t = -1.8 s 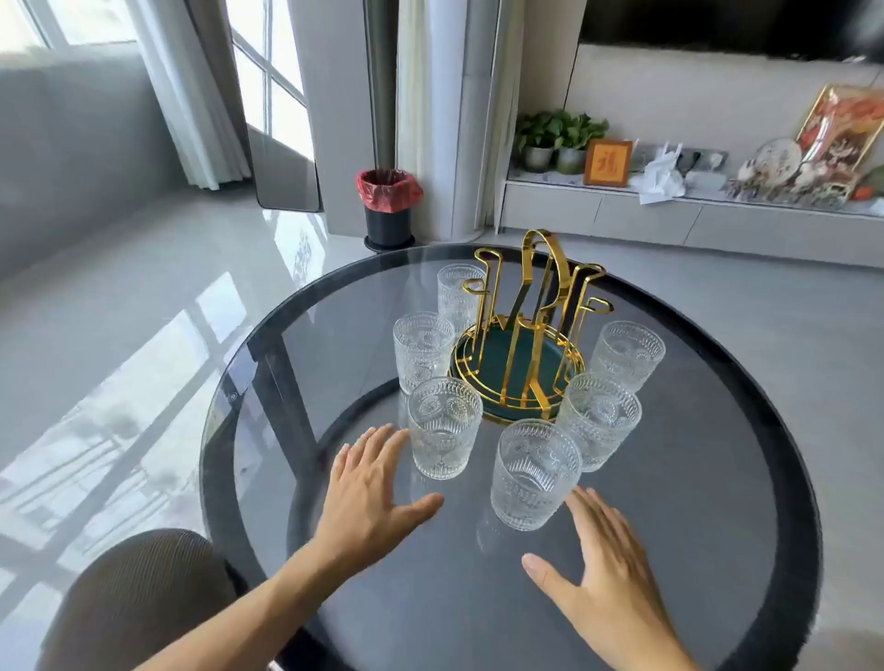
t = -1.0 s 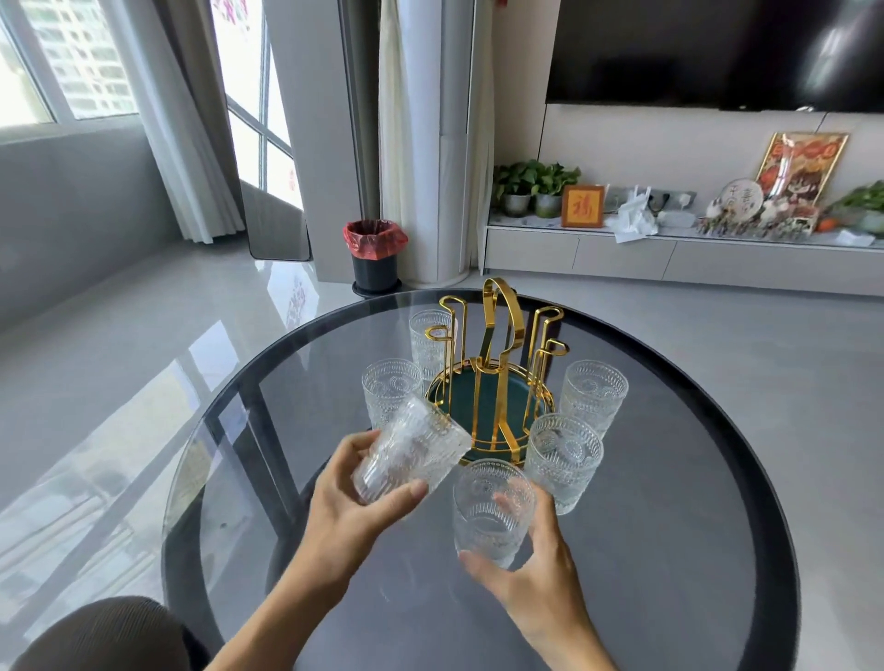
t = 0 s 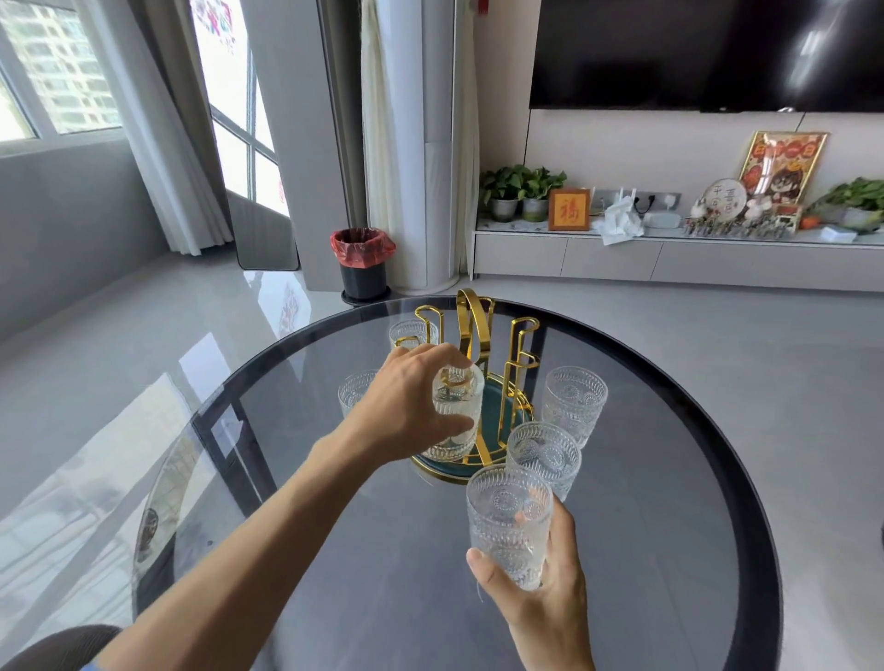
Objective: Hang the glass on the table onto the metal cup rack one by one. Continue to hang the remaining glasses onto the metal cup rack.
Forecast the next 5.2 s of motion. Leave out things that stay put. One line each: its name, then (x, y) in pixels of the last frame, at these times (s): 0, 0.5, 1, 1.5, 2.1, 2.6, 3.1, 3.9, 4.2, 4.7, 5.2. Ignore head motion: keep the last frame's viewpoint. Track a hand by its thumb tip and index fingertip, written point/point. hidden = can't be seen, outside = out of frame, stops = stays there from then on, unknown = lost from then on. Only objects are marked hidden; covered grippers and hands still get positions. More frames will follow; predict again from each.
ribbed clear glass: (508, 527) (565, 437) (535, 356) (508, 400) stops
ribbed clear glass: (356, 396) (356, 396) (356, 396) (356, 396) (356, 396) (362, 413) (327, 391) (385, 342) (399, 372) (395, 371) (392, 368)
ribbed clear glass: (543, 457) (543, 457) (543, 457) (543, 457) (543, 457) (583, 471) (596, 351) (600, 347) (593, 334) (551, 298) (530, 342)
left hand: (475, 422)/(465, 366) (461, 418)/(449, 376) (468, 414)/(451, 380) (465, 413)/(449, 380) (416, 456)/(369, 381) (386, 445)/(332, 402) (353, 392)/(333, 376) (416, 345)/(386, 290) (427, 383)/(416, 324) (386, 375)/(400, 323) (387, 344)/(402, 310)
right hand: (467, 570)/(520, 488) (536, 451)/(580, 387) (506, 354)/(563, 304) (484, 400)/(503, 365) (522, 481)/(600, 422) (536, 498)/(602, 441) (603, 338)/(633, 328) (595, 333)/(650, 332) (580, 323)/(648, 306) (521, 290)/(575, 254) (509, 340)/(523, 311)

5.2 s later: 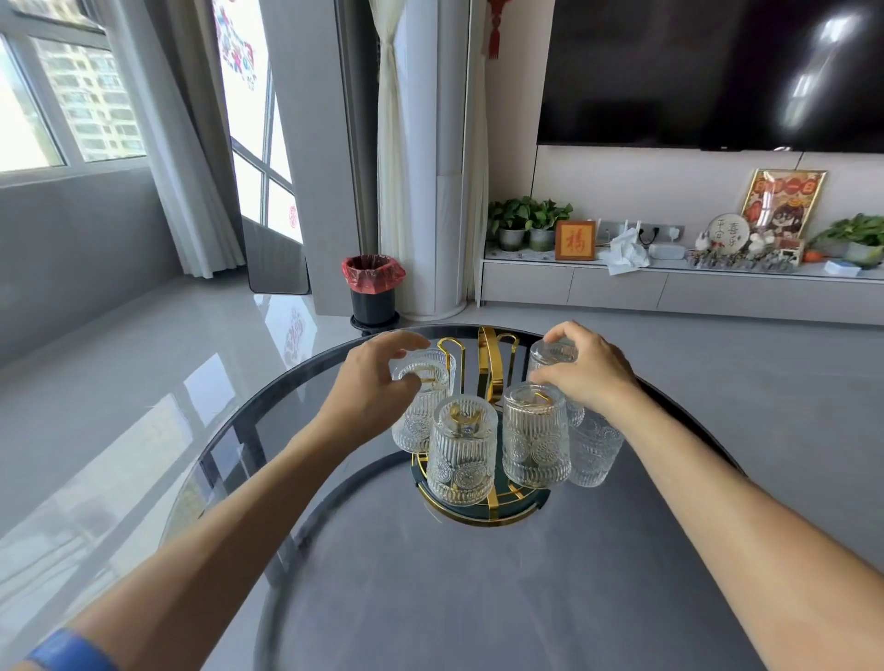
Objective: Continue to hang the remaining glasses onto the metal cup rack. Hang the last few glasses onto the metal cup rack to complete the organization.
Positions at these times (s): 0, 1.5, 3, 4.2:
ribbed clear glass: (420, 401) (416, 373) stops
ribbed clear glass: (555, 376) (421, 472) stops
ribbed clear glass: (594, 448) (594, 448) (557, 436) (476, 444)
gold metal cup rack with green base: (486, 436) (431, 458) (417, 459) (417, 459)
left hand: (412, 376)/(427, 343) (397, 345)/(435, 329) (406, 373)/(410, 327) (427, 361)/(413, 341)
right hand: (531, 374)/(544, 345) (487, 406)/(491, 402) (530, 453)/(551, 395) (455, 428)/(461, 421)

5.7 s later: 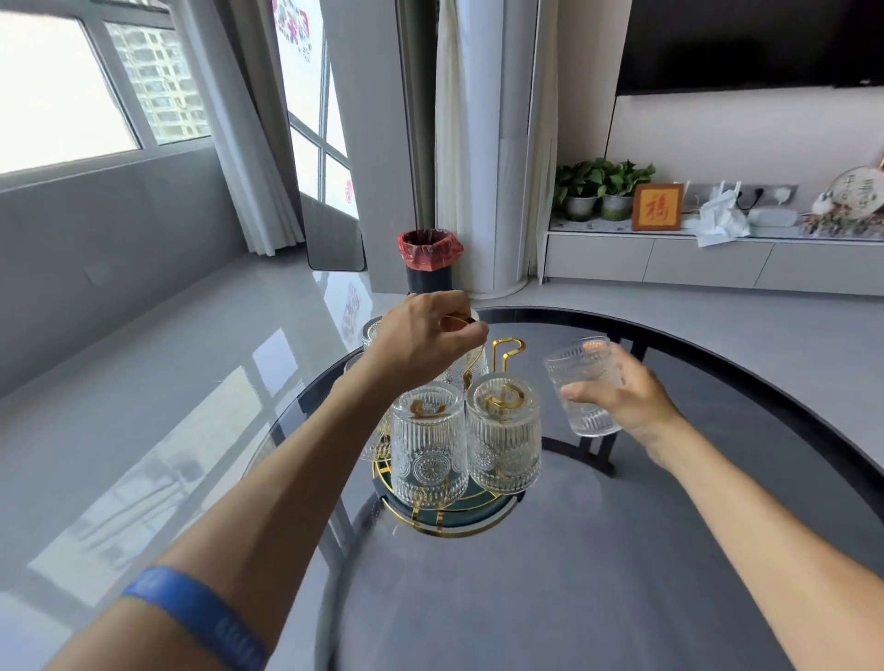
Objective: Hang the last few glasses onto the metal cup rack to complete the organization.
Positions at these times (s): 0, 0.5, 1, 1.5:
ribbed clear glass: (587, 389) (706, 390) (628, 381) (606, 396)
gold metal cup rack with green base: (447, 437) (529, 498) stops
left hand: (488, 328)/(466, 342) (595, 374)/(567, 373) (612, 394)/(579, 352) (601, 375)/(586, 368)
right hand: (564, 390)/(573, 354) (674, 449)/(666, 345) (609, 428)/(584, 345) (606, 395)/(589, 366)

